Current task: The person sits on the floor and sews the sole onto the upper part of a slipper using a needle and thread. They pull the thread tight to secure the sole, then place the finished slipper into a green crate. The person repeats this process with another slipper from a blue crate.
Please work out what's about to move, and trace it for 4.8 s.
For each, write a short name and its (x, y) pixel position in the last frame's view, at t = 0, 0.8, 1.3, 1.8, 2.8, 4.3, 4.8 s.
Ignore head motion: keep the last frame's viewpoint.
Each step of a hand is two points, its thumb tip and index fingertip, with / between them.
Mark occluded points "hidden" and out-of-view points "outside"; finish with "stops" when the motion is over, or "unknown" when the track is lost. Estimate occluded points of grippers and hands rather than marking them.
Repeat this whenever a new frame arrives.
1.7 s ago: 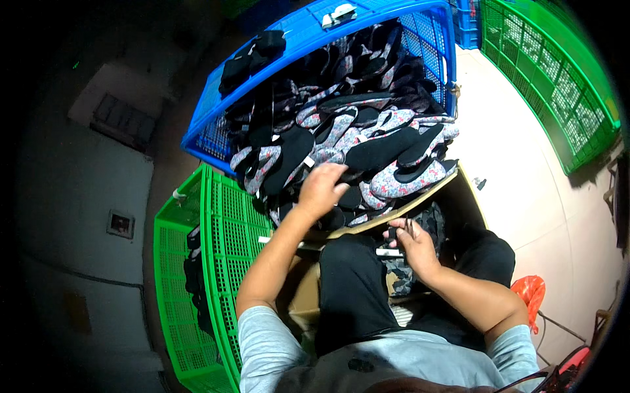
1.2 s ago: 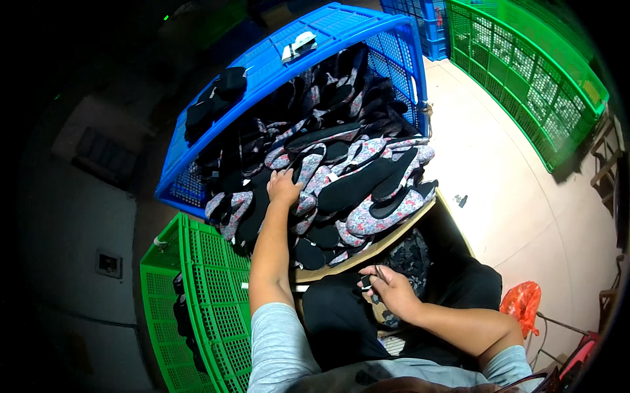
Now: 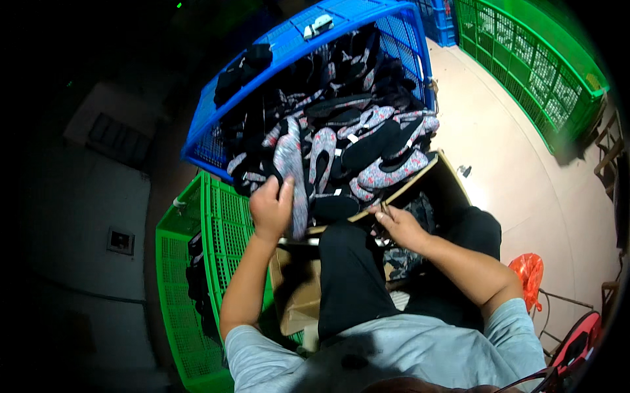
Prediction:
floral slipper with black sole: (291, 177) (357, 293) (358, 294) (357, 295) (351, 297) stops
small black thread snips: (387, 210) (372, 236) (373, 245) (379, 239) (386, 223) (360, 261) (359, 261)
left hand: (294, 183)/(283, 195) (355, 276)/(356, 268) (353, 263)/(352, 257) (353, 260)/(352, 248) (344, 254)/(340, 260) (353, 249)/(353, 254) (354, 249)/(354, 254)
right hand: (377, 215)/(369, 214) (365, 246)/(360, 246) (367, 256)/(365, 247) (369, 247)/(372, 241) (377, 230)/(375, 237) (360, 260)/(364, 268) (360, 260)/(363, 267)

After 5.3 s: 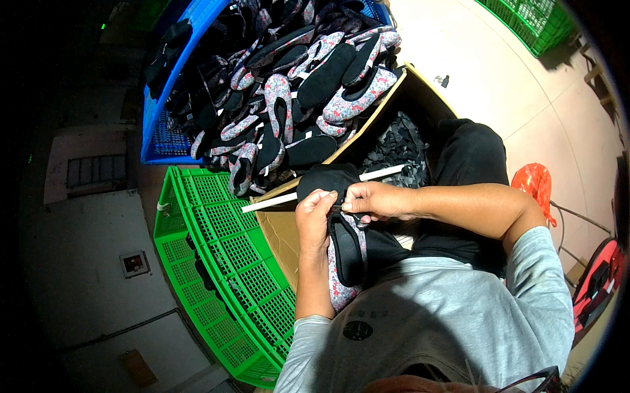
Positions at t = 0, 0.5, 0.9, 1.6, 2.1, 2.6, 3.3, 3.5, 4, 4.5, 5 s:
floral slipper with black sole: (345, 255) (343, 254) (344, 256) (350, 253) (354, 252) (354, 252) (352, 253) (351, 256) (356, 256) (360, 256) (361, 254)
small black thread snips: (343, 208) (348, 196) (349, 197) (353, 223) (353, 223) (353, 223) (349, 195) (348, 200) (353, 186) (363, 195) (360, 175)
left hand: (334, 194)/(335, 201) (321, 197)/(325, 185) (332, 228)/(330, 214) (330, 231)/(325, 228) (333, 230)/(327, 227) (334, 229)/(329, 226) (334, 230)/(326, 225) (333, 230)/(334, 227) (353, 234)/(349, 223) (352, 230)/(343, 221) (354, 228)/(349, 217)
right hand: (342, 206)/(350, 211) (353, 195)/(359, 202) (352, 197)/(356, 203) (356, 234)/(356, 219) (354, 232)/(355, 218) (353, 230)/(356, 219) (346, 208)/(335, 194) (349, 211)/(340, 201) (349, 199)/(352, 192) (371, 205)/(356, 198) (363, 187)/(364, 182)

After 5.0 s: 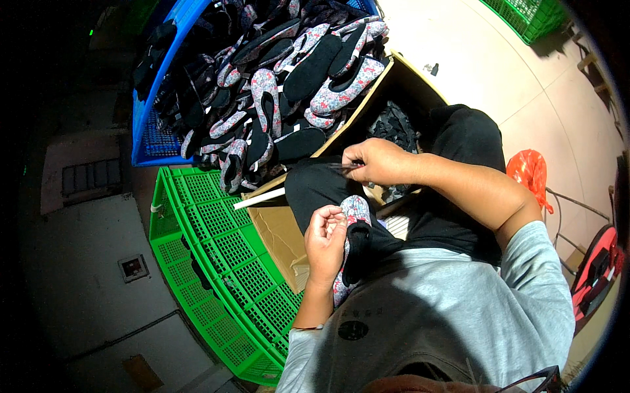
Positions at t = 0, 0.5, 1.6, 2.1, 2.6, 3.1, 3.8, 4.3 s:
small black thread snips: (348, 166) (352, 201) (351, 206) (348, 212) stops
left hand: (344, 220)/(338, 209) (341, 214)/(334, 205) (335, 229)/(329, 226) stops
right hand: (351, 178)/(352, 173) (359, 214)/(351, 206) (352, 212)/(361, 208) (350, 218)/(359, 215) stops

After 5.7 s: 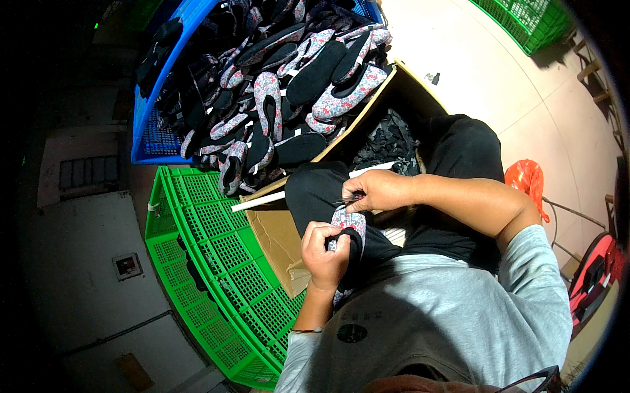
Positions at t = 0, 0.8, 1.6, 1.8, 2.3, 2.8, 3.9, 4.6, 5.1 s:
small black thread snips: (349, 199) (353, 183) (347, 219) stops
right hand: (351, 213)/(351, 202) (347, 195)/(360, 186) (354, 229)/(353, 214) (352, 232)/(352, 218) stops

